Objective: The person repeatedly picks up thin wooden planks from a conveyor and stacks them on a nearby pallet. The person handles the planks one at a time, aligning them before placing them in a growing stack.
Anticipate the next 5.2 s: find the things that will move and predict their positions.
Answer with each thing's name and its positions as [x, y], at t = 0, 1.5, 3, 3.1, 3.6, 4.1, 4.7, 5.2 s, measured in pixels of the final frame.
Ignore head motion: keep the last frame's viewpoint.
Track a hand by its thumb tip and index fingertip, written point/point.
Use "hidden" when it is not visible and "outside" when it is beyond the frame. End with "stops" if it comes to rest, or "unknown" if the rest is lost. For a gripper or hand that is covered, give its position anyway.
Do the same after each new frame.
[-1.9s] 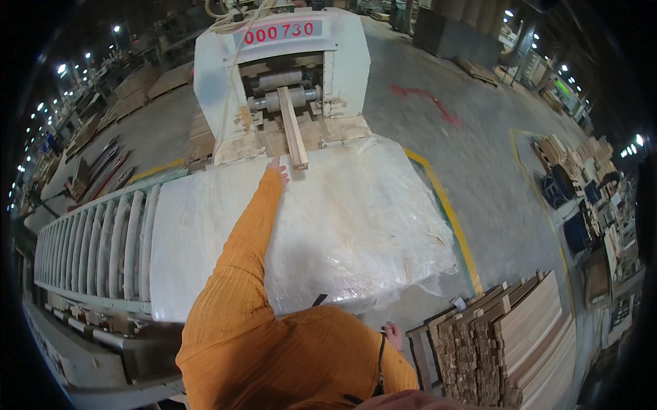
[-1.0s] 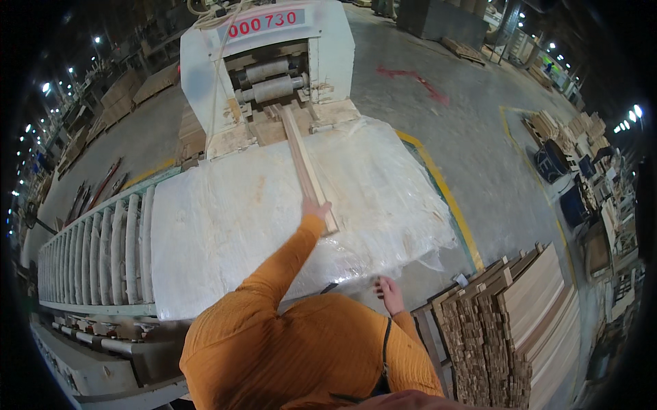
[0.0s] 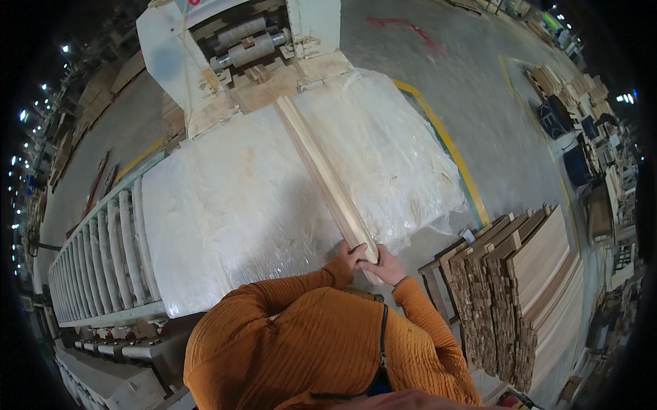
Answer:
pale-edged wooden plank: [331, 187] [407, 169] [404, 161] stops
reddish-brown wooden plank: hidden [256, 61] [270, 91] [272, 94] [318, 168] [330, 180] [334, 171] [387, 159]
left hand: [363, 244]/[360, 246] [280, 172]/[283, 177] [283, 106]/[275, 112] [285, 112]/[279, 119] [333, 215]/[335, 217] [340, 196]/[347, 198] [360, 213]/[356, 214] [402, 211]/[399, 198]
right hand: [365, 261]/[370, 248] [416, 251]/[429, 245] [383, 229]/[386, 224] [375, 224]/[375, 221] [346, 235]/[342, 238] [369, 240]/[366, 236] [366, 260]/[380, 257] [409, 245]/[420, 244]

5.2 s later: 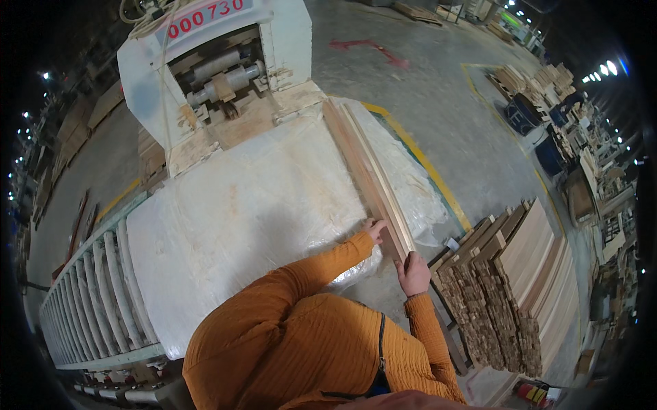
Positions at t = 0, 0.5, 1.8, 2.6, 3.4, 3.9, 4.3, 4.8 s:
tan wooden plank: [223, 88] [223, 88] [238, 118] [284, 193] [318, 235] [329, 212] [362, 191] [367, 193]
left hand: [388, 231]/[383, 220] [261, 172]/[265, 175] [256, 135]/[251, 140] [304, 226]/[302, 226] [313, 221]/[320, 226] [343, 223]/[344, 227] [376, 217]/[370, 214] [348, 258]/[348, 256]
right hand: [399, 263]/[410, 260] [399, 264]/[410, 249] [399, 267]/[413, 243] [330, 231]/[325, 235] [366, 279]/[366, 281] [371, 293]/[381, 277] [387, 262]/[394, 248] [395, 262]/[413, 230]

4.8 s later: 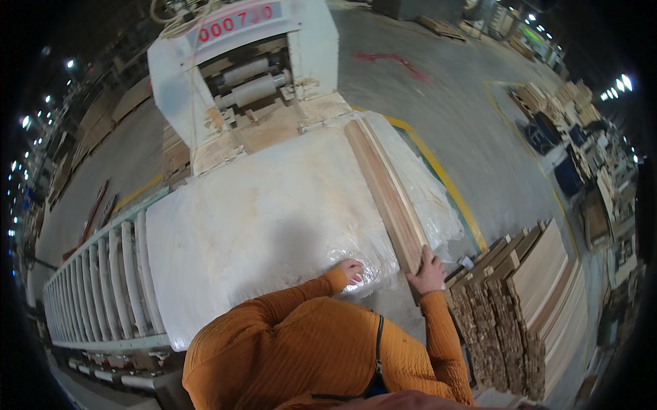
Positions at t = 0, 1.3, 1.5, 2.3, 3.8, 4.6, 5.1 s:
streaked wooden plank: hidden [254, 99] [254, 99] [254, 99] [302, 166] [347, 236] [347, 235]
left hand: [363, 268]/[363, 266] [358, 261]/[359, 264] [358, 262]/[359, 265] [272, 174]/[286, 176] [325, 199]/[317, 199] [336, 216]/[343, 224] [346, 229]/[352, 233]
right hand: [408, 275]/[428, 244] [442, 270]/[461, 269] [422, 271]/[444, 257] [415, 274]/[435, 256] [388, 260]/[398, 245] [386, 287]/[384, 289] [385, 294]/[393, 295]

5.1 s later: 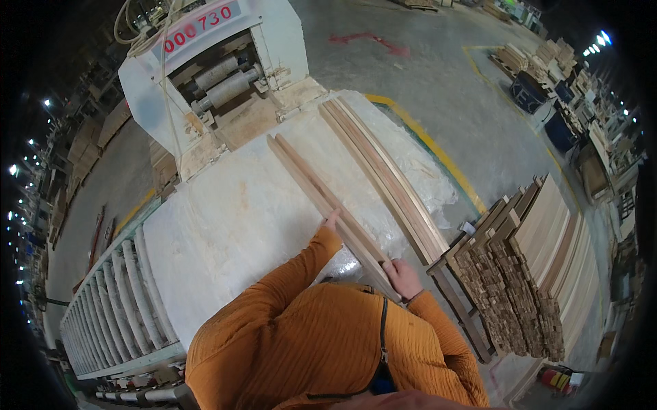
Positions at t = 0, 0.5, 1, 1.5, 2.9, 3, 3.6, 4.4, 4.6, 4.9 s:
streaked wooden plank: [336, 213] [367, 184] stops
light brown wooden plank: hidden hidden hidden hidden [224, 95] [224, 95] [224, 95] [239, 107] [242, 113] [246, 121]
left hand: [336, 208]/[344, 211] [383, 197]/[368, 189] [378, 218]/[380, 221] [348, 235]/[353, 238] [317, 207]/[323, 206] [306, 197]/[312, 195] [239, 146]/[248, 146] [258, 124]/[261, 136] [263, 132]/[266, 146] [270, 144]/[274, 156]
right hand: [384, 267]/[393, 268] [408, 253]/[419, 238] [460, 267]/[449, 264] [446, 245]/[439, 242] [442, 247]/[453, 251] [442, 247]/[453, 251] [442, 244]/[451, 249] [433, 254]/[450, 244] [407, 239]/[414, 227] [369, 223]/[369, 216]

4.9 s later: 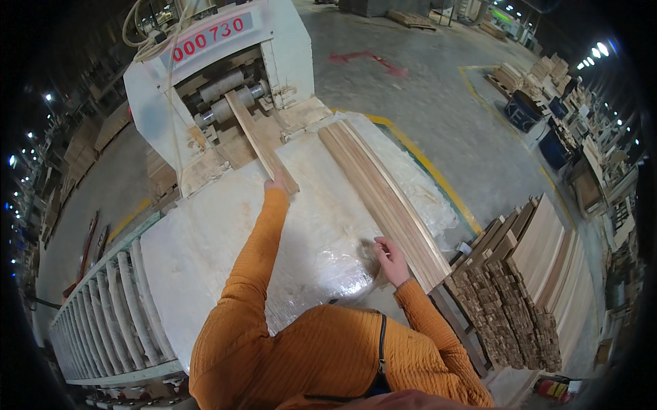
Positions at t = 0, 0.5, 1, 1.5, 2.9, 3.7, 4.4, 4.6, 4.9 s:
reddish-brown wooden plank: [393, 196] [393, 196] [393, 196] [393, 196] [390, 211] [399, 215] [502, 285] [521, 281] [542, 276]
tan wooden plank: [385, 201] [385, 201] [385, 201] [385, 201] [381, 215] [390, 221] [494, 286] [516, 279] [539, 275]
streaked wooden plank: [375, 207] [375, 207] [375, 207] [375, 207] [373, 220] [380, 226] [486, 285] [511, 277] [537, 274]
light brown wooden plank: [261, 143] [308, 203] [344, 240] [339, 227] [374, 223] [381, 234] [495, 296] [516, 279] [539, 274]
left hand: [277, 166]/[280, 177] [339, 243]/[335, 244] [329, 233]/[349, 239] [348, 237]/[357, 243] [373, 239]/[374, 235] [365, 254]/[385, 256] [493, 248]/[494, 239] [525, 248]/[526, 250] [549, 263]/[543, 270]
right hand: [377, 248]/[376, 242] [334, 225]/[339, 222] [380, 278]/[372, 269] [376, 291]/[385, 270] [423, 280]/[439, 276] [419, 312]/[436, 273] [498, 374]/[509, 345] [505, 362]/[511, 342] [519, 335]/[520, 327]

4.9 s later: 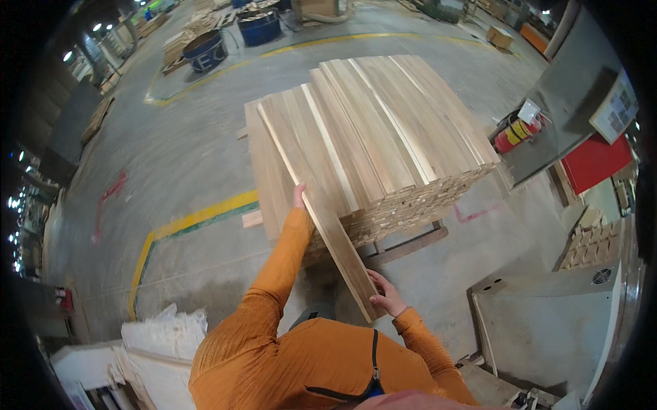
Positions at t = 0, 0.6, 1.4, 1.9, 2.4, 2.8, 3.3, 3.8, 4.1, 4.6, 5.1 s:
pale-edged wooden plank: [156, 359] [156, 359] [156, 359] [156, 359] [188, 363] [205, 332] [259, 239] [334, 148] [342, 145] [341, 135] [344, 142]
reddish-brown wooden plank: [317, 200] [340, 172] [353, 137] stops
tan wooden plank: [315, 201] [338, 174] [349, 140] stops
streaked wooden plank: [313, 202] [337, 177] [343, 142] [343, 142] [343, 142] [343, 142] [343, 142] [343, 142] hidden hidden hidden
light brown wooden plank: [311, 203] [335, 179] [338, 144] [338, 144] [338, 144] [338, 144] [338, 144] hidden hidden hidden hidden
left hand: [303, 182]/[316, 181] [333, 167]/[320, 164] [316, 160]/[314, 159] [172, 327]/[165, 338] [197, 358]/[197, 365] [229, 322]/[221, 333] [248, 233]/[248, 230] [332, 134]/[318, 135] [338, 136]/[325, 135] [340, 141]/[323, 138] [323, 149]/[335, 151]
right hand: [369, 299]/[368, 271] [392, 258]/[377, 256] [366, 196]/[376, 176] [354, 177]/[362, 158] [361, 173]/[366, 155] [272, 329]/[248, 313] [327, 283]/[318, 264] [403, 249]/[402, 244] [408, 229]/[393, 223] [397, 205]/[385, 205] [426, 250]/[418, 252]

